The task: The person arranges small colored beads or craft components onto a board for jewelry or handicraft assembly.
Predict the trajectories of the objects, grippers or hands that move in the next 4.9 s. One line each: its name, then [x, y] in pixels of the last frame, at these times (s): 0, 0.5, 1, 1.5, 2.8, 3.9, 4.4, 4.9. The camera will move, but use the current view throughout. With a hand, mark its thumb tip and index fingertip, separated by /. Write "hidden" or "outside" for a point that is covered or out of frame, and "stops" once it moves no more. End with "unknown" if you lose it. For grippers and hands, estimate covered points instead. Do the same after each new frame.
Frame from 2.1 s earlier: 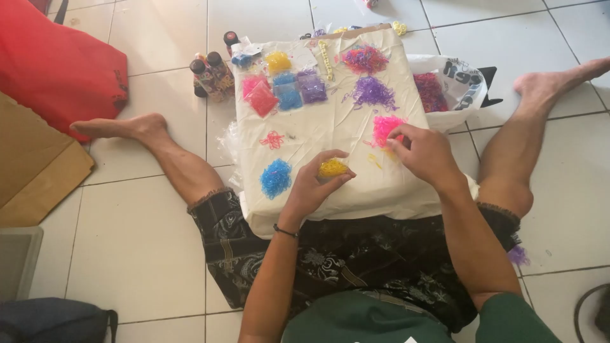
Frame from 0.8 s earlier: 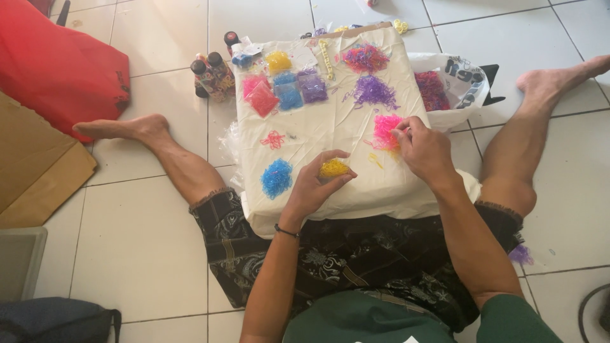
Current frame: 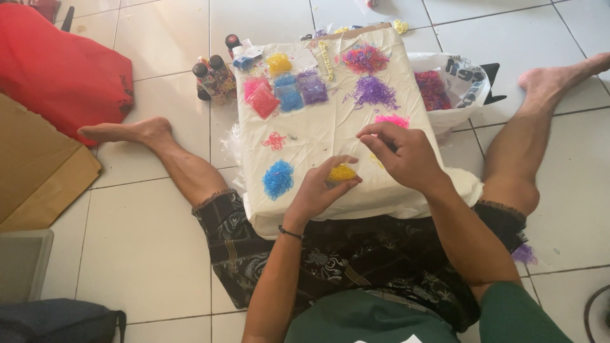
small clear bag of yellow rubber bands: [342, 172] [337, 169] [327, 163] [327, 163] [337, 169] [339, 174] [338, 175] [335, 177]
left hand: [359, 187]/[357, 162] [355, 183]/[351, 161] [349, 175]/[343, 156] [348, 174]/[343, 157] [355, 182]/[350, 163] [358, 185]/[357, 165] [357, 184]/[355, 161] [356, 184]/[355, 169]
right hand: [366, 138]/[361, 135] [392, 124]/[392, 121] [407, 137]/[405, 130] [400, 135]/[400, 133] [392, 138]/[392, 133] [340, 172]/[360, 178] [340, 172]/[355, 174] [337, 183]/[340, 181]

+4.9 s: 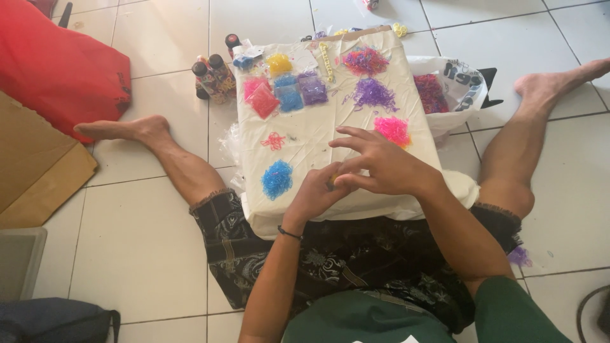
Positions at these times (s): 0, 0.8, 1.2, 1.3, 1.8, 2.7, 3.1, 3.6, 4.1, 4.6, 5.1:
right hand: [337, 184]/[339, 182] [382, 140]/[382, 134] [400, 161]/[392, 155] [398, 160]/[390, 154] [394, 165]/[387, 162] [401, 165]/[394, 156] [395, 163]/[386, 156] [386, 165]/[386, 159] [379, 168]/[381, 165] [365, 150]/[364, 145] [334, 177]/[344, 173]

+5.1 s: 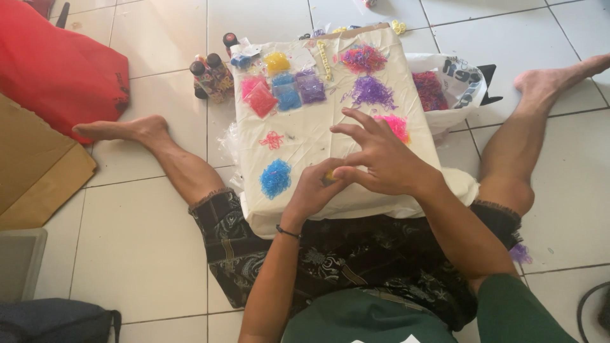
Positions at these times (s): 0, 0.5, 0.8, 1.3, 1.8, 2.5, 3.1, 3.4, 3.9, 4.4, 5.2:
right hand: [332, 176]/[342, 172] [333, 175]/[343, 174] [372, 145]/[369, 132] [393, 165]/[391, 157] [394, 142]/[396, 140] [350, 162]/[348, 160] [335, 177]/[345, 178] [335, 176]/[344, 174] [338, 178]/[337, 176] [366, 147]/[356, 140] [371, 159]/[375, 158]

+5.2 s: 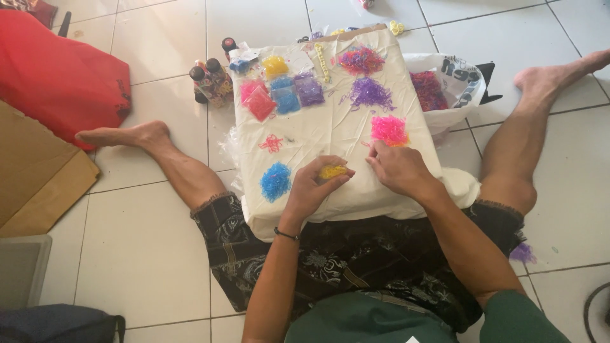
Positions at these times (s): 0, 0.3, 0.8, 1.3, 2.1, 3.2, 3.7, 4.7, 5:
left hand: [350, 180]/[346, 165] [355, 184]/[350, 165] [352, 185]/[350, 165] [350, 187]/[349, 170] [353, 189]/[350, 167] [354, 186]/[351, 164] [354, 185]/[349, 165] [353, 185]/[349, 163] [359, 193]/[354, 169]
right hand: [370, 161]/[374, 159] [354, 156]/[353, 152] [342, 171]/[351, 170] [330, 182]/[338, 179] [331, 174]/[336, 180] [331, 176]/[346, 184] [333, 173]/[332, 174] [327, 181]/[332, 177] [334, 164]/[342, 165]

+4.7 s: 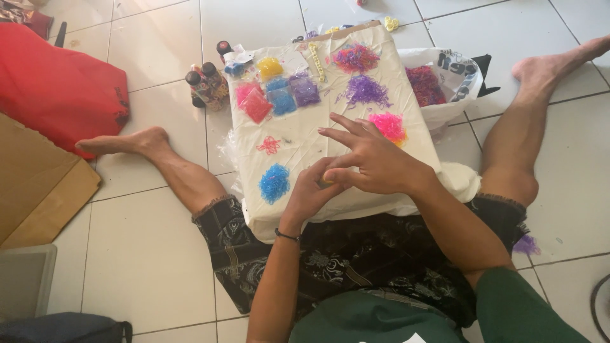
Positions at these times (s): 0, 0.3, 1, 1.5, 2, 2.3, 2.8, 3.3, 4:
small clear bag of yellow rubber bands: [326, 181] [340, 175] [332, 166] [335, 168] [336, 172] stops
right hand: [325, 181]/[330, 177] [332, 164]/[340, 164] [386, 169]/[388, 161] [364, 147]/[365, 140] [332, 169]/[351, 167] [331, 164]/[345, 168] [334, 173]/[345, 170] [337, 174]/[359, 175] [336, 173]/[342, 174]

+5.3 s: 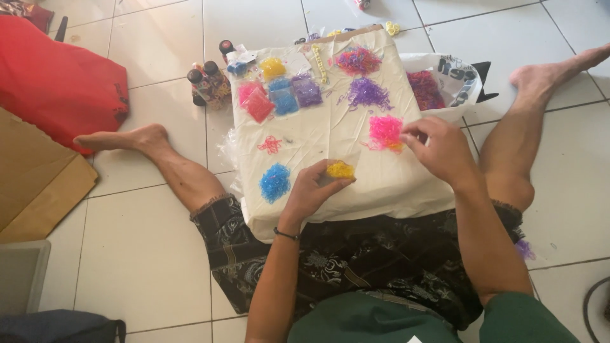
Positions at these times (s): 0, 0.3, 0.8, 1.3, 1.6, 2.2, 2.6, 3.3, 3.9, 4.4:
right hand: [402, 137]/[401, 132] [410, 147]/[409, 144] [416, 144]/[416, 141] [365, 150]/[363, 148] [348, 171]/[354, 174] [349, 172]/[359, 175] [349, 170]/[366, 173] [394, 127]/[391, 121] [409, 139]/[405, 131] [419, 130]/[419, 130]

